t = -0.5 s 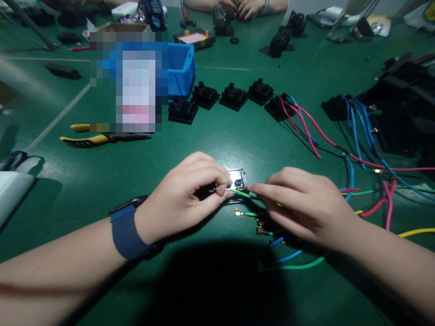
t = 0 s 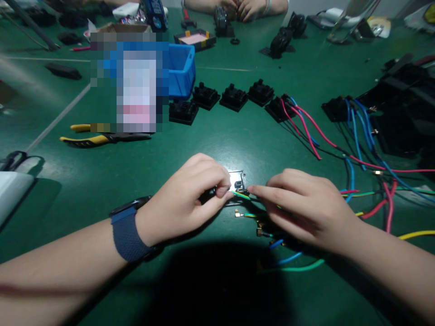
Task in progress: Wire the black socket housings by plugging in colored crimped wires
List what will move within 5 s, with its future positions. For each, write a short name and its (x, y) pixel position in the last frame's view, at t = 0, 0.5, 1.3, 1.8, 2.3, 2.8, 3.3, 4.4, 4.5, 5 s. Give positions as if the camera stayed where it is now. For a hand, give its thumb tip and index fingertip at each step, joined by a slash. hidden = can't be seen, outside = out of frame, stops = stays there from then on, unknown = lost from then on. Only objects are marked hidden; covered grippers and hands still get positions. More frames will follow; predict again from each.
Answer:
left hand: (231, 194)/(222, 199) (230, 196)/(238, 196) (229, 195)/(239, 195) (228, 192)/(232, 187) (226, 186)/(228, 185) (218, 178)/(218, 180) (217, 176)/(215, 178) (207, 177)/(207, 182) (209, 177)/(207, 182) (211, 179)/(209, 184)

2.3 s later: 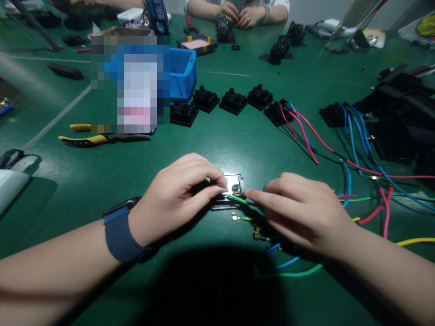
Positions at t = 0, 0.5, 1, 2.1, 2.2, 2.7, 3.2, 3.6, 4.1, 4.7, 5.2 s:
left hand: (223, 189)/(225, 188) (215, 180)/(215, 182) (214, 179)/(213, 180) (205, 179)/(204, 184) (206, 179)/(205, 185) (208, 182)/(206, 186) (209, 183)/(206, 189) stops

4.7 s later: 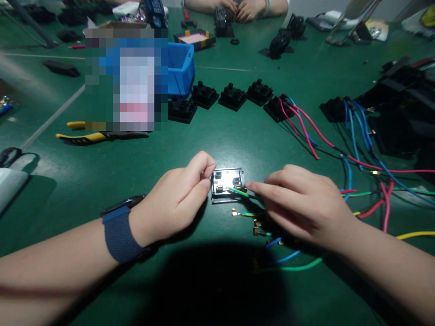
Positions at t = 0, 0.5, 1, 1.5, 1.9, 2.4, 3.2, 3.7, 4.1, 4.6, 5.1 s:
black socket housing with metal plate: (228, 185) (227, 185) (227, 184) (228, 184) (228, 184) (226, 184) (226, 187) (230, 184) (232, 184) (231, 175) (230, 175)
green crimped wire: (243, 194) (243, 194) (243, 194) (243, 194) (243, 194) (243, 194) (243, 194) (243, 194) (243, 194) (244, 181) (254, 184)
left hand: (210, 178)/(207, 184) (209, 179)/(208, 185) (209, 180)/(209, 187) (210, 180)/(208, 186) (208, 177)/(207, 184) (210, 180)/(210, 186) (210, 180)/(209, 185) (222, 185)/(220, 182) (222, 187)/(223, 182) (220, 181)/(221, 172) (223, 179)/(219, 177)
right hand: (267, 201)/(248, 187) (266, 201)/(248, 187) (266, 201)/(248, 187) (265, 202)/(248, 187) (264, 203)/(246, 187) (262, 206)/(245, 187) (267, 209)/(244, 188) (263, 209)/(244, 188) (261, 209)/(244, 188) (264, 193)/(247, 179) (265, 200)/(260, 193)

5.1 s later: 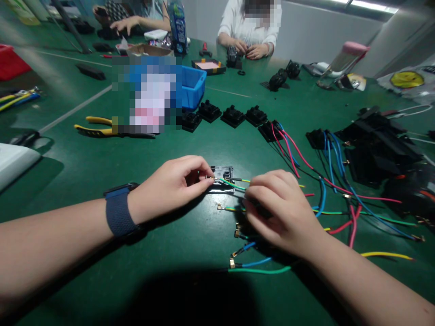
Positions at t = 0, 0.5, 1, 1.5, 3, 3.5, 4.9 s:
left hand: (214, 182)/(211, 181) (215, 181)/(212, 179) (215, 182)/(212, 179) (214, 179)/(212, 178) (207, 178)/(208, 179) stops
right hand: (247, 204)/(243, 198) (242, 211)/(244, 212) (250, 245)/(253, 248) (241, 251)/(244, 246) (247, 207)/(240, 202) (248, 204)/(243, 198) (247, 203)/(241, 199)

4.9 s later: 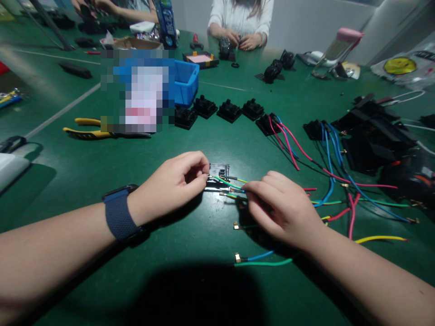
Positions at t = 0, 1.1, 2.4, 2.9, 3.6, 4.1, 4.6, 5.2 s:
yellow crimped wire: (245, 181) (245, 181) (245, 181) hidden hidden hidden hidden (248, 192)
blue crimped wire: (241, 190) (249, 183) (243, 188) (242, 191) (242, 190) (241, 189) (241, 185) (270, 176)
right hand: (250, 199)/(243, 195) (247, 194)/(246, 186) (251, 192)/(243, 189) (255, 198)/(241, 190) (253, 194)/(241, 187) (253, 193)/(241, 186) (251, 193)/(240, 184) (266, 182)/(257, 182)

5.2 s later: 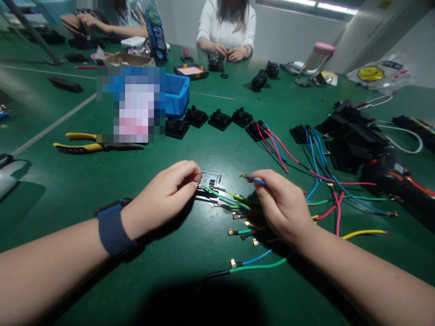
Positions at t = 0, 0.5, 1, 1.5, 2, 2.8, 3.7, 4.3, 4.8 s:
black socket housing with metal plate: (209, 187) (214, 193) (218, 196) (217, 195) (216, 195) stops
green crimped wire: (226, 199) (232, 204) stops
blue crimped wire: (258, 181) (246, 179) (239, 187) (240, 186) (240, 185) (239, 185) (236, 190) stops
left hand: (198, 181)/(198, 187) (204, 195)/(202, 199) (208, 201)/(208, 202) (211, 197)/(211, 188) (215, 201)/(214, 187) stops
right hand: (255, 187)/(247, 188) (248, 186)/(244, 187) (243, 191)/(240, 195) (244, 190)/(241, 195) (244, 188)/(242, 196) (244, 190)/(238, 191) (242, 194)/(237, 196) stops

